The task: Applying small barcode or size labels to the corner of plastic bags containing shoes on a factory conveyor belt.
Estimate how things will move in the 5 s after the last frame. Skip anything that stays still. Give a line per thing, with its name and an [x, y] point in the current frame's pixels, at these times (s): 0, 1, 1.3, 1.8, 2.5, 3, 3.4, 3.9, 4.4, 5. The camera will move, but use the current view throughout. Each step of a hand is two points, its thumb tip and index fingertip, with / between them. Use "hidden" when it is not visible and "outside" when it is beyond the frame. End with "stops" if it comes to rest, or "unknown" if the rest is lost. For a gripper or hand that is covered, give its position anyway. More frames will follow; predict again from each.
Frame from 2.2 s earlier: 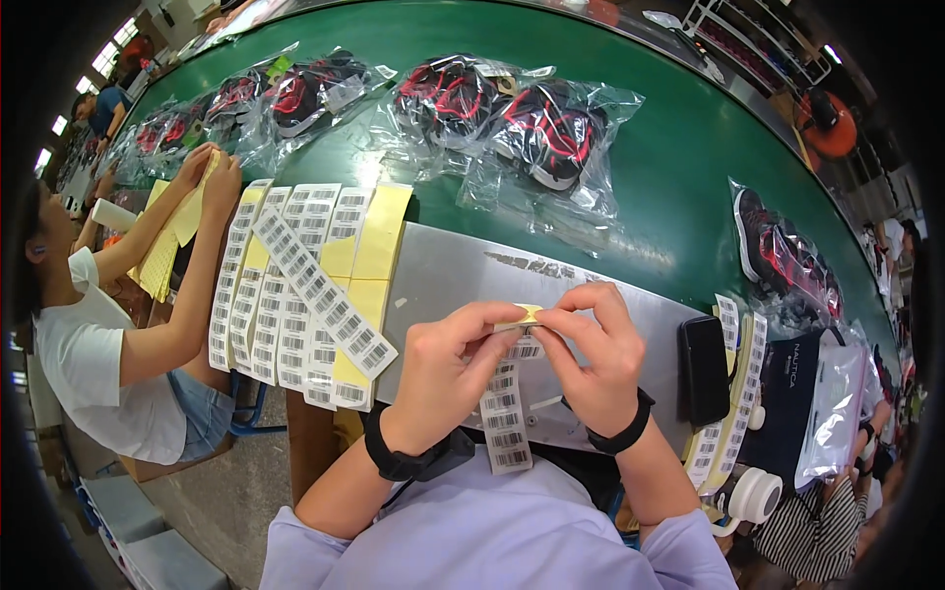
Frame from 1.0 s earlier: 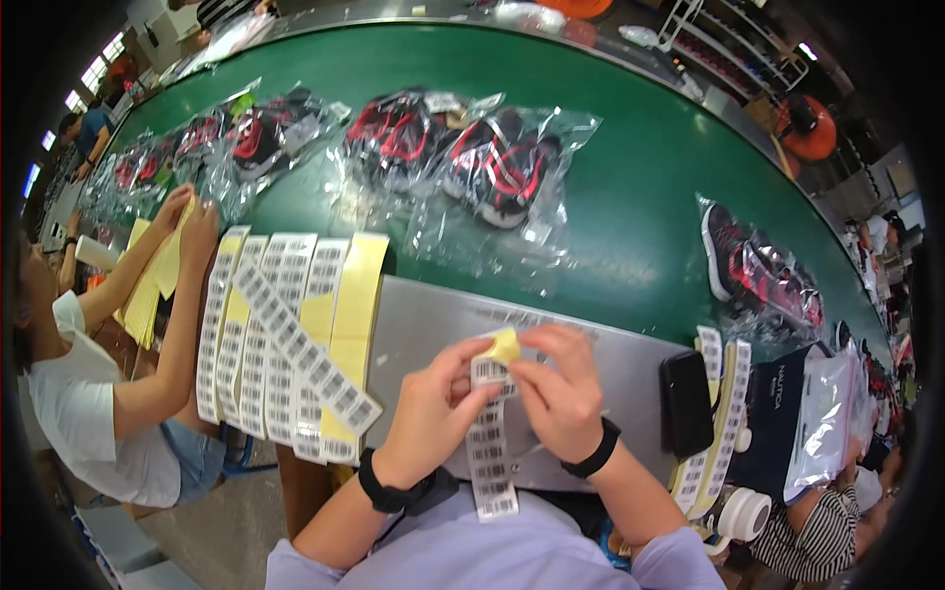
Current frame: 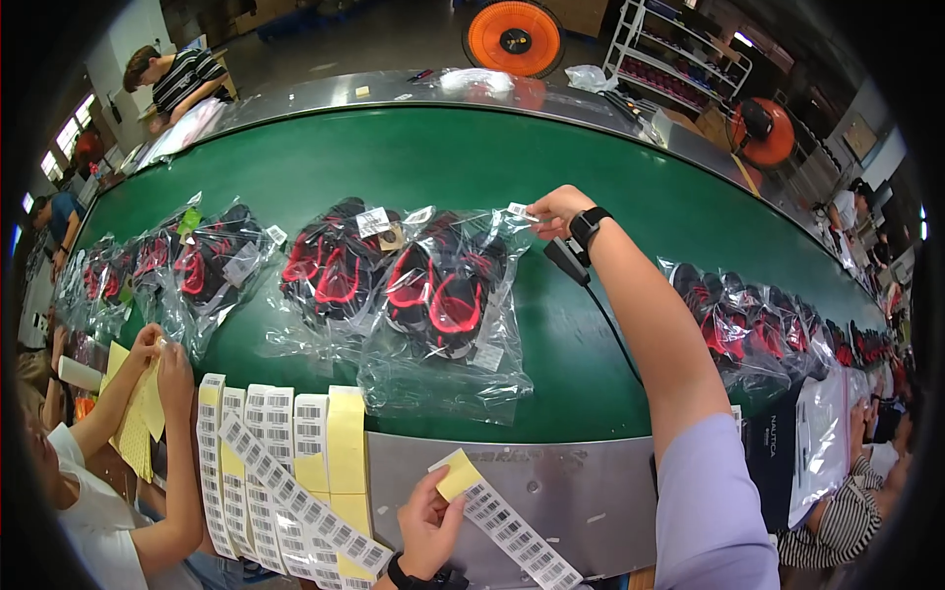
barcode label strip with yellow backing: [506, 528] [513, 526] [513, 523] [518, 543] [487, 563] [478, 587] [485, 576] [483, 562] [472, 556] [481, 518]
bagged pair of black and red shoes: [443, 292] [401, 286] stops
bagged pair of black and red shoes: [712, 317] [690, 319] [617, 293] [508, 283] stops
small white barcode label: [521, 212] [508, 236] [508, 236] hidden hidden hidden hidden hidden hidden hidden
small white barcode label: hidden hidden hidden hidden hidden hidden hidden hidden [470, 513] [564, 239]
left hand: [463, 497]/[446, 466] [458, 490]/[446, 460] [461, 481]/[450, 453] [452, 507]/[434, 478] [462, 524]/[461, 500] [473, 547]/[472, 528] [477, 528]/[477, 510] [465, 518]/[464, 500] [466, 505]/[464, 482] [445, 472]/[433, 448]
right hand: [530, 208]/[532, 212] [714, 322]/[720, 309] [634, 305]/[647, 285] [491, 518]/[490, 505] [495, 525]/[495, 506] [515, 539]/[516, 539] [513, 524]/[517, 522] [502, 515]/[507, 513] [497, 495]/[501, 495] [539, 254]/[555, 244]

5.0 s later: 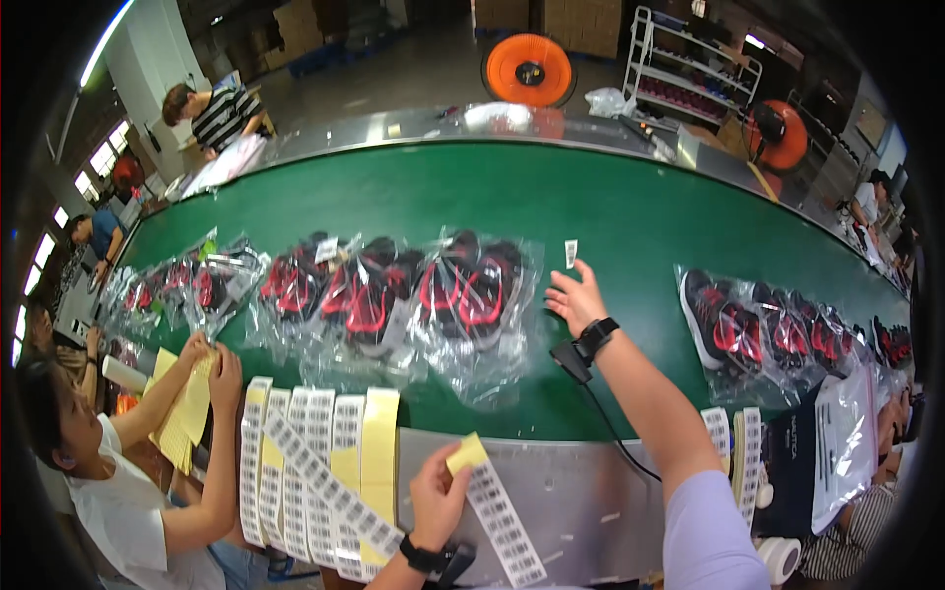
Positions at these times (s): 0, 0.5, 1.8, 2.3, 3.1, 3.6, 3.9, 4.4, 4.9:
barcode label strip with yellow backing: [499, 513] [493, 514] [497, 515] [510, 516] [517, 555] [494, 551] [494, 542] [498, 510] [492, 515]
bagged pair of black and red shoes: [470, 289] [460, 282] [407, 292] stops
bagged pair of black and red shoes: [723, 324] [723, 324] [723, 324] [647, 306] [509, 323] [509, 323] [509, 323] [509, 323] [471, 323]
small white barcode label: [571, 254] [572, 239] [501, 261] stops
small white barcode label: hidden hidden hidden hidden hidden hidden [555, 449] [606, 279] [601, 254]
left hand: [467, 469]/[456, 446] [464, 480]/[454, 455] [468, 472]/[460, 447] [486, 461]/[478, 440] [493, 516]/[493, 499] [503, 505]/[500, 486] [497, 499]/[489, 463] [465, 474]/[458, 449] [456, 490]/[450, 464]
right hand: [553, 271]/[570, 261] [556, 276]/[579, 249] [621, 254]/[625, 238] [675, 320]/[681, 299] [526, 510]/[528, 500] [529, 501]/[532, 502] [535, 496]/[537, 499] [583, 312]/[606, 294] [571, 292]/[594, 268]

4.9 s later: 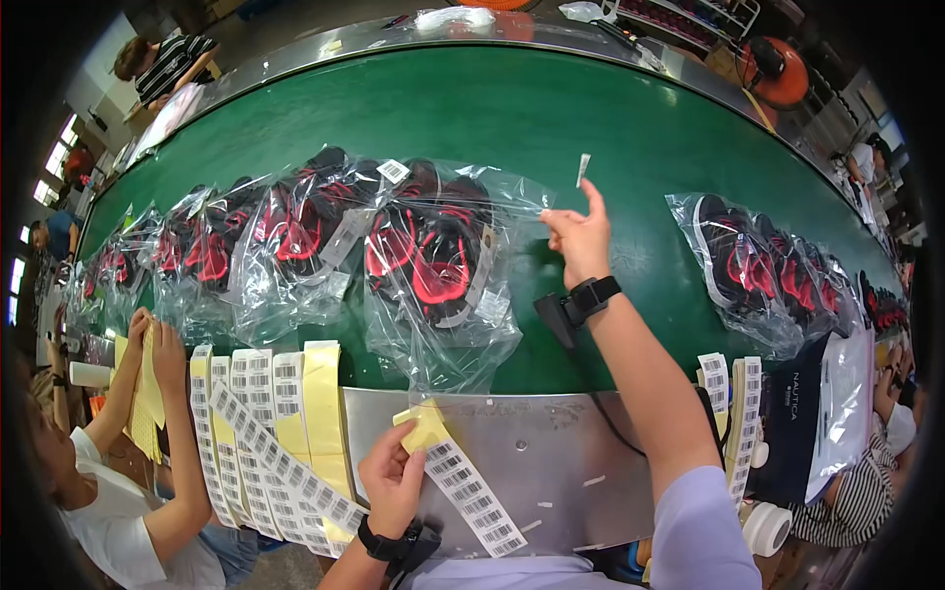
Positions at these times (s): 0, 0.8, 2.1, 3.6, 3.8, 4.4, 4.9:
barcode label strip with yellow backing: [462, 482] [474, 486] [438, 466] [459, 521] [459, 520] [449, 473] [447, 475]
bagged pair of black and red shoes: [428, 251] [417, 247] [313, 210] stops
bagged pair of black and red shoes: [735, 258] [735, 258] [735, 258] [735, 258] [735, 258] [735, 258] [455, 245]
small white barcode label: [583, 170] [514, 201] [376, 138] stops
left hand: [420, 454]/[411, 424] [429, 453]/[423, 422] [408, 422]/[401, 382] [466, 481]/[465, 457] [465, 478]/[465, 455] [421, 422]/[414, 397] [413, 434]/[408, 413]
right hand: [549, 211]/[577, 183] [525, 202]/[532, 195] [480, 404]/[493, 373] [496, 469]/[496, 466] [493, 468]/[495, 470] [585, 214]/[599, 185] [547, 193]/[565, 165]

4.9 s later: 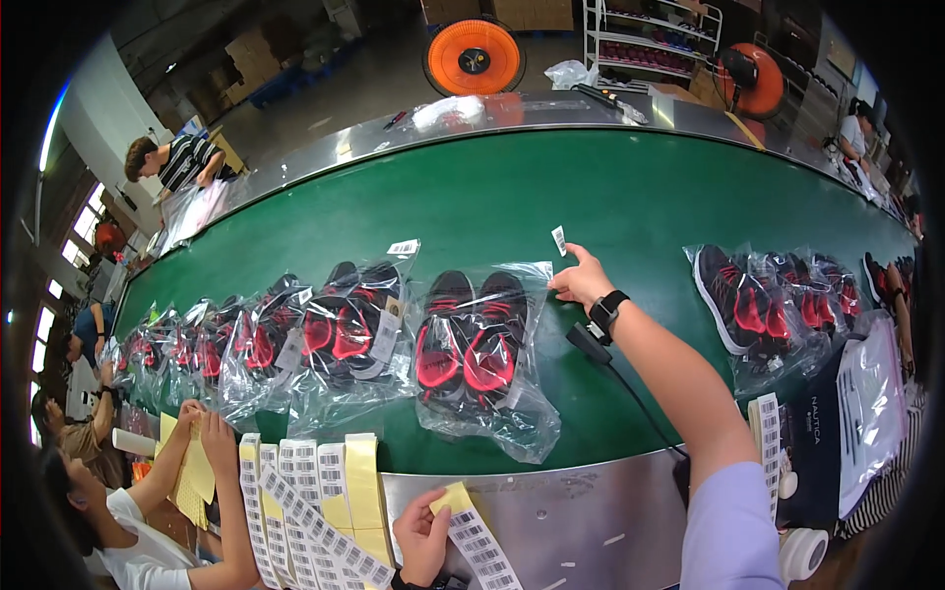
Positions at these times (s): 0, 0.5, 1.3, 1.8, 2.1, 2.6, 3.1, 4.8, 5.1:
barcode label strip with yellow backing: [477, 543] [483, 539] [477, 528] [484, 537] [496, 557] outside outside [474, 539] [477, 539]
bagged pair of black and red shoes: [472, 339] [469, 339] [385, 379] stops
bagged pair of black and red shoes: [741, 302] [741, 302] [725, 296] [600, 322] [508, 497] [508, 497] [508, 497] [508, 497] [521, 350]
small white barcode label: [560, 240] [523, 259] [445, 316] stops
small white barcode label: hidden hidden hidden hidden hidden hidden hidden [621, 292] [602, 283]
left hand: [445, 509]/[440, 491] [453, 512]/[449, 493] [465, 494]/[464, 480] [461, 487]/[461, 474] [458, 529]/[463, 513] [493, 563]/[492, 543] [487, 564]/[484, 545] [449, 508]/[443, 487] [452, 508]/[446, 487]
right hand: [549, 280]/[564, 247] [536, 260]/[538, 259] [764, 284]/[761, 271] [643, 325]/[640, 298] [505, 547]/[507, 540] [520, 555]/[519, 550] [515, 554]/[513, 557] [613, 252]/[619, 257] [593, 256]/[599, 258]

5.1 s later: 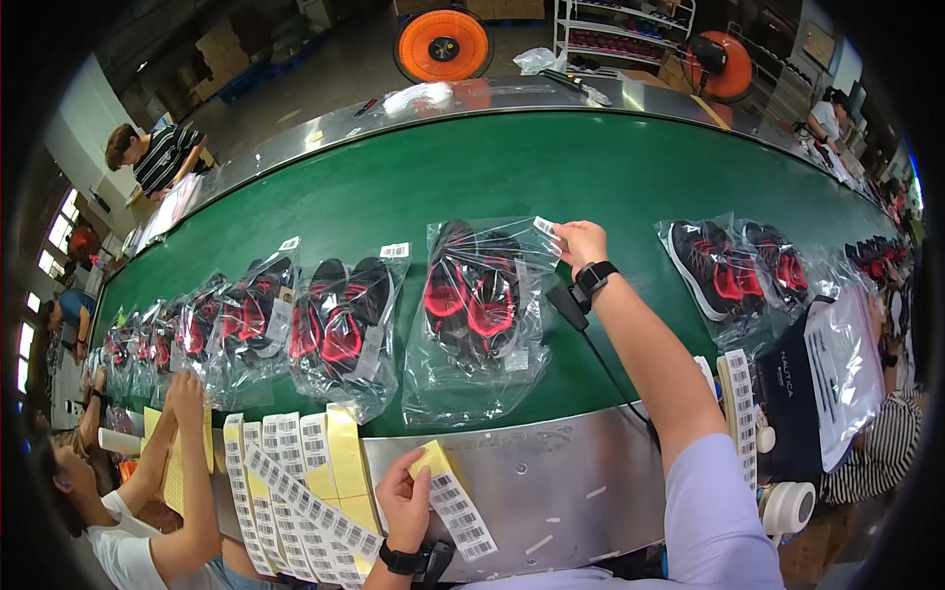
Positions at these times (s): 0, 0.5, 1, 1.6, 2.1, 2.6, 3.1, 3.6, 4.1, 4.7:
barcode label strip with yellow backing: [455, 503] [463, 508] [453, 497] [453, 478] [454, 505] [447, 538] [466, 544] [461, 543] [472, 528] [473, 488]
bagged pair of black and red shoes: [474, 291] [478, 294] [435, 291] [377, 325] stops
bagged pair of black and red shoes: [715, 270] [715, 270] [715, 270] [688, 250] [556, 283] [486, 305] stops
small white barcode label: [548, 229] [555, 229] [485, 218] [443, 271] stops
small white barcode label: hidden hidden hidden hidden hidden hidden hidden hidden [434, 556] [590, 243]
left hand: [428, 472]/[420, 452] [437, 474]/[431, 454] [440, 469]/[437, 454] [446, 460]/[442, 444] [440, 464]/[439, 451] [430, 520]/[427, 502] [455, 531]/[453, 511] [451, 521]/[450, 502] [464, 512]/[460, 487] [446, 470]/[431, 447]
right hand: [553, 224]/[559, 226] [551, 229]/[557, 231] [515, 217]/[526, 228] [725, 228]/[732, 228] [597, 298]/[593, 260] [459, 521]/[467, 515] [482, 522]/[478, 515] [477, 515]/[477, 509] [484, 499]/[486, 496] [570, 254]/[586, 246]

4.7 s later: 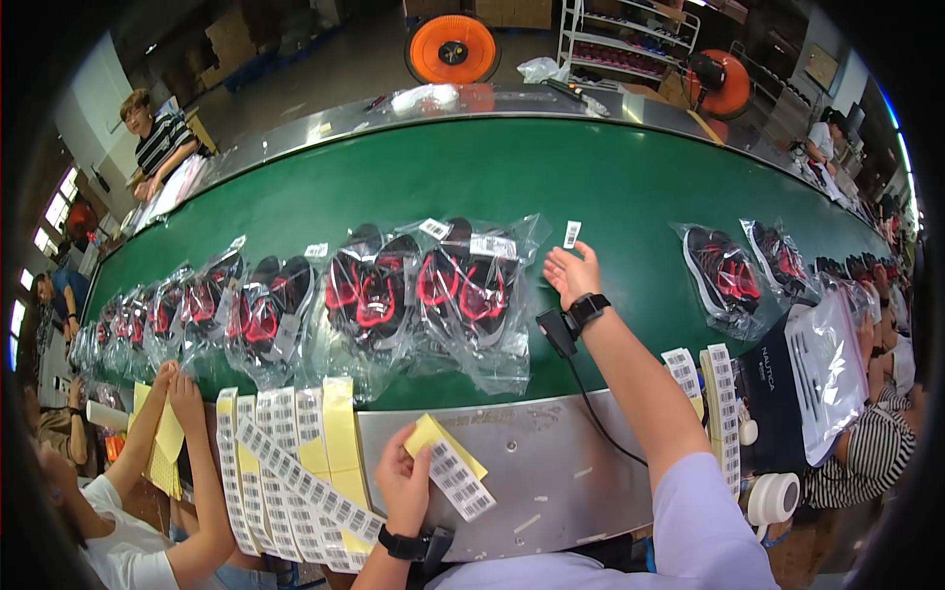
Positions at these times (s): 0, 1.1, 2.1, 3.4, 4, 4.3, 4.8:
barcode label strip with yellow backing: [450, 469] [468, 476] [461, 470] [464, 498] [481, 505] [495, 491] [511, 461]
bagged pair of black and red shoes: [468, 280] [463, 284] [365, 266] stops
small white barcode label: [571, 235] [540, 243] [420, 203] stops
small white barcode label: hidden hidden hidden hidden hidden [479, 472] [532, 300]
left hand: [425, 449]/[411, 426] [448, 456]/[439, 434] [435, 441]/[433, 424] [443, 489]/[441, 467] [460, 489]/[459, 476] [476, 480]/[474, 458] [484, 460]/[477, 426]
right hand: [553, 247]/[570, 243] [551, 244]/[558, 245] [533, 229]/[536, 216] [459, 488]/[471, 489] [493, 479]/[497, 474] [506, 474]/[510, 471] [560, 403]/[560, 401]

